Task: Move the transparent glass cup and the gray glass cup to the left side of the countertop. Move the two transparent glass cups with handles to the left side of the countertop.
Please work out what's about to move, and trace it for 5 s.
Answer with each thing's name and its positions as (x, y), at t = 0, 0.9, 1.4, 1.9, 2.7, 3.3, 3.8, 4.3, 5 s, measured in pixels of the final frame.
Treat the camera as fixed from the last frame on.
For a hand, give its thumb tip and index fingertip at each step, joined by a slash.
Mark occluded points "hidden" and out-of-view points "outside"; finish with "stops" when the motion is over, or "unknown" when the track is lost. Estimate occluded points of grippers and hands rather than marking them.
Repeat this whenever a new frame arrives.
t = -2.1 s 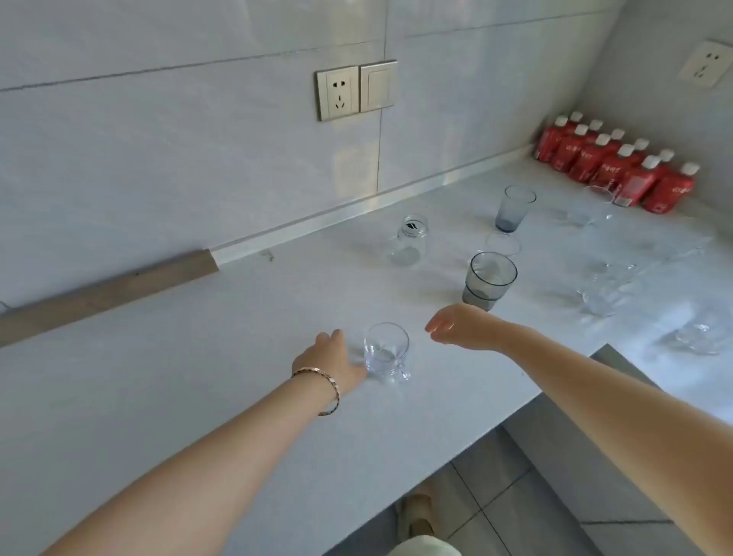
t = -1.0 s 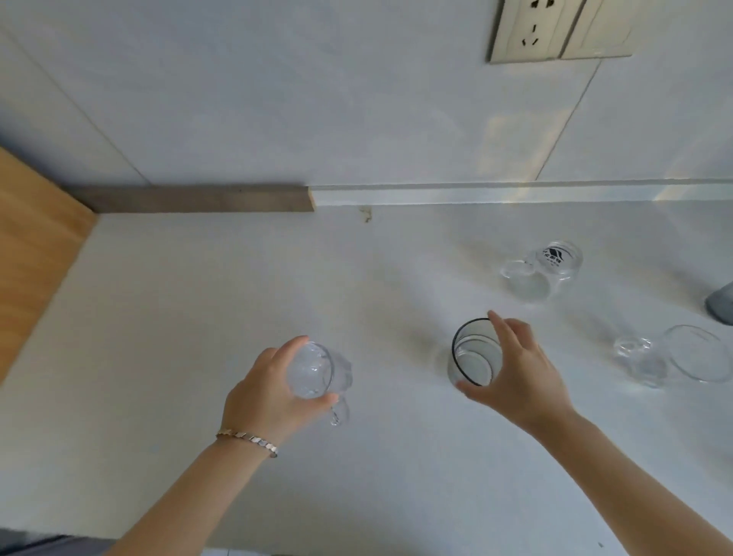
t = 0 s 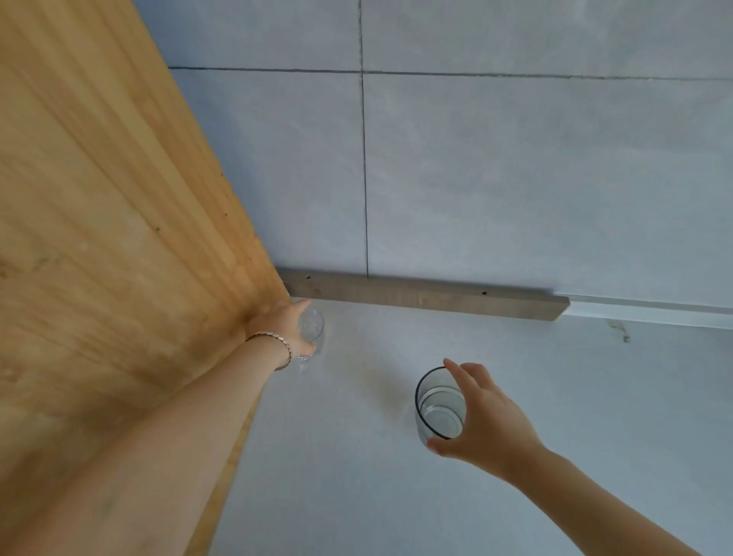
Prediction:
clear glass mug: (308, 328) (304, 308) hidden hidden hidden (300, 311) stops
wide smoky gray glass: (441, 406) (347, 306) stops
clear jar-shaped glass mug: outside outside outside outside outside (577, 419) (423, 343) (410, 315) (403, 311)
clear glass mug: outside outside outside outside outside outside (593, 463) (490, 345) (454, 314)
left hand: (314, 348)/(307, 296) (315, 338)/(307, 301) (587, 464)/(578, 455) outside outside (636, 438)/(585, 401) (450, 346)/(419, 333) (428, 332)/(401, 313) (420, 359)/(387, 343)
right hand: (421, 439)/(441, 348) (407, 380)/(411, 348) outside/(719, 499) outside outside outside (589, 504)/(578, 411) (498, 377)/(483, 315) (535, 364)/(509, 320)

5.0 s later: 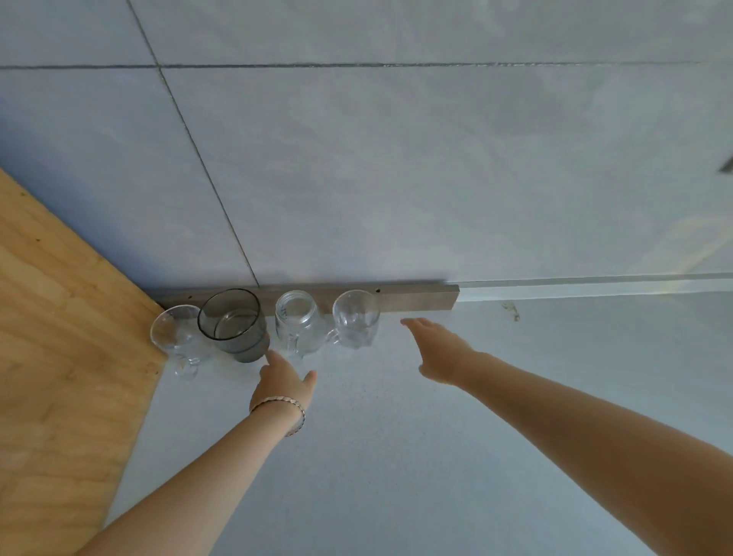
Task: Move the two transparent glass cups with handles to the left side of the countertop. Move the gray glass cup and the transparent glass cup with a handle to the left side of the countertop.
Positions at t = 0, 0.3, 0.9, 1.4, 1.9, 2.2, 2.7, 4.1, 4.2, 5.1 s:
ribbed gray glass: outside outside outside outside outside outside (727, 437) (264, 425) (260, 425) (159, 397)
clear glass mug: outside outside outside outside outside outside outside (406, 312) stops
left hand: (312, 370)/(279, 358) (415, 432)/(415, 435) outside outside outside outside outside/(720, 405) (286, 446)/(255, 405) (283, 447)/(251, 405) (183, 411)/(149, 390)
right hand: (427, 358)/(402, 316) (531, 434)/(511, 412) outside outside outside outside outside (382, 336)/(417, 282) (359, 338)/(390, 268) (366, 402)/(349, 357)

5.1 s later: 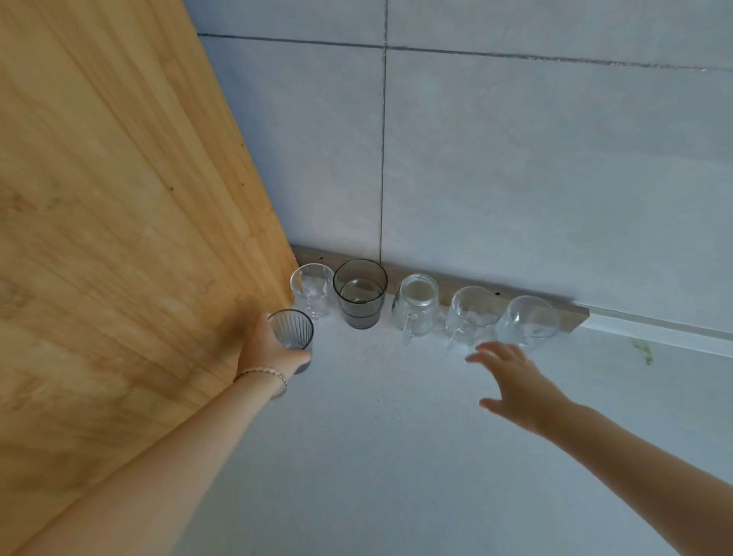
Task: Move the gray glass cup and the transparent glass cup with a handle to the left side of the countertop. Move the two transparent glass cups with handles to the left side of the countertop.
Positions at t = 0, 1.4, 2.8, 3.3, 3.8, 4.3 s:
ribbed gray glass: (292, 337) hidden hidden hidden (274, 342) (274, 342)
clear glass mug: outside outside outside outside outside (349, 372)
clear glass mug: outside outside outside outside outside (559, 518)
left hand: (311, 355)/(285, 329) outside outside outside outside/(631, 552) (361, 426)/(360, 352)
right hand: (473, 397)/(461, 350) outside outside outside outside outside/(534, 453)

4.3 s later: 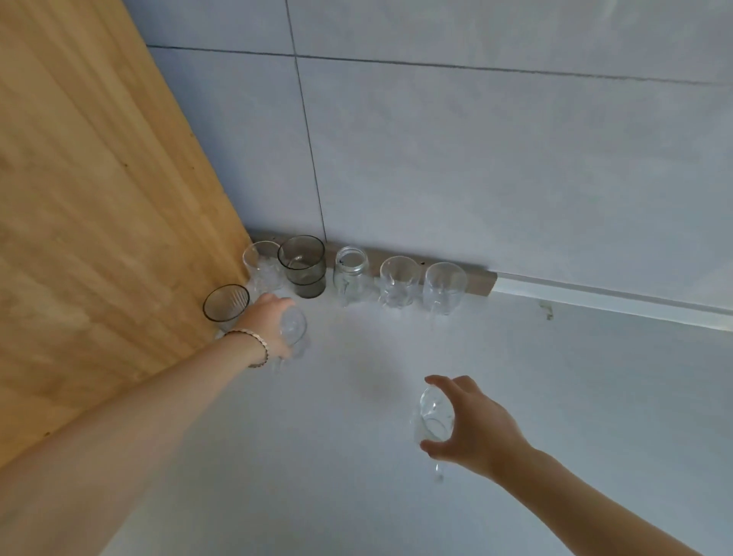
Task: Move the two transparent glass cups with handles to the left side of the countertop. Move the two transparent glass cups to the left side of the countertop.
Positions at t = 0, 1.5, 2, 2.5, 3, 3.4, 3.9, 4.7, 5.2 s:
clear glass mug: (436, 417) hidden hidden hidden hidden hidden hidden (334, 321) (334, 321)
clear glass mug: outside outside outside outside outside outside outside outside (351, 472)
clear glass with red print: hidden hidden hidden hidden hidden hidden hidden outside (515, 528)
left hand: (291, 362)/(294, 306) (631, 506)/(644, 507) outside unknown
right hand: (418, 441)/(421, 370) outside unknown

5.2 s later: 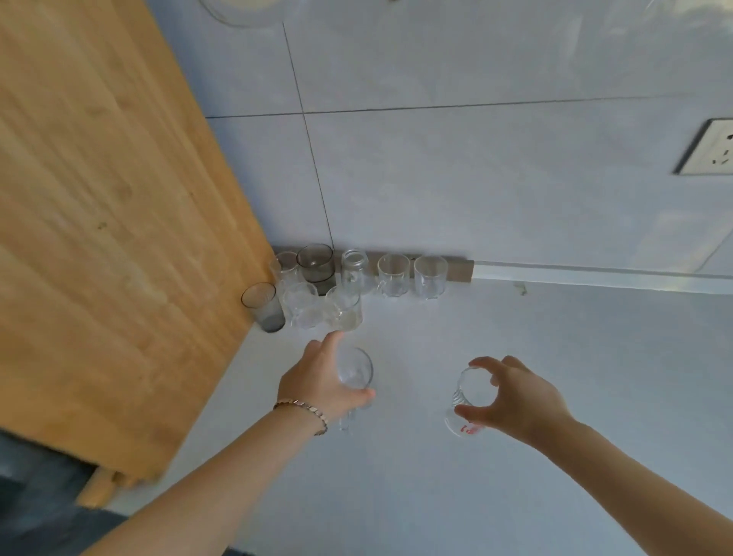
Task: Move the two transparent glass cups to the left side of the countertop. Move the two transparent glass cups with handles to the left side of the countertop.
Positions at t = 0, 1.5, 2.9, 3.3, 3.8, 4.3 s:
clear glass mug: (354, 371) (383, 306) stops
clear glass with red print: (472, 401) (422, 309) stops
left hand: (378, 389)/(345, 332) (439, 343)/(442, 341) outside outside outside unknown
right hand: (452, 406)/(463, 361) (515, 389)/(535, 381) unknown

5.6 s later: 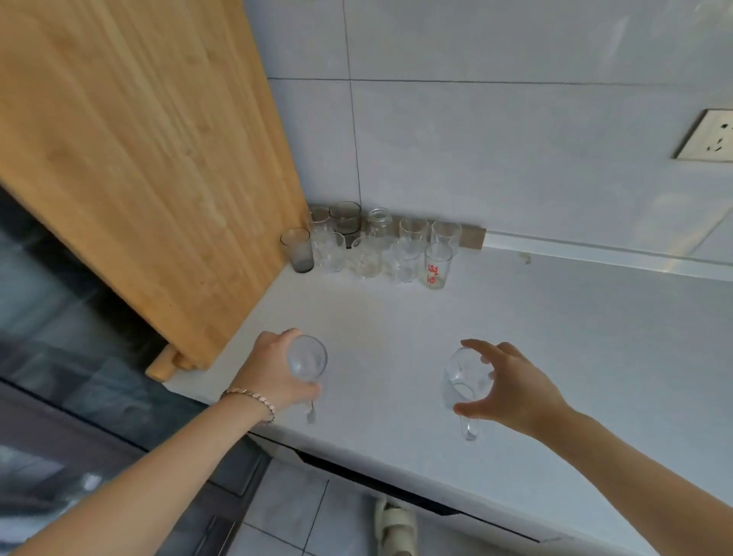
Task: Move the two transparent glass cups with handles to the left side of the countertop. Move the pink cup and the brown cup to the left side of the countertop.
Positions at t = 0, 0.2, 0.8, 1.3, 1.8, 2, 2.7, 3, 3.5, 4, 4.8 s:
clear glass mug: (307, 359) (285, 317) (282, 285) (285, 287) (268, 283) stops
clear glass mug: (468, 378) (421, 335) (334, 307) (312, 293) (303, 289) stops
left hand: (322, 388)/(303, 331) (296, 334)/(282, 296) (271, 284)/(279, 258) (272, 281)/(280, 257) (373, 295)/(380, 297) (487, 364)/(488, 367) outside unknown
right hand: (449, 410)/(457, 339) (403, 350)/(411, 299) (307, 303)/(337, 272) (283, 290)/(326, 265) (415, 354)/(430, 349) (543, 444)/(557, 436) unknown

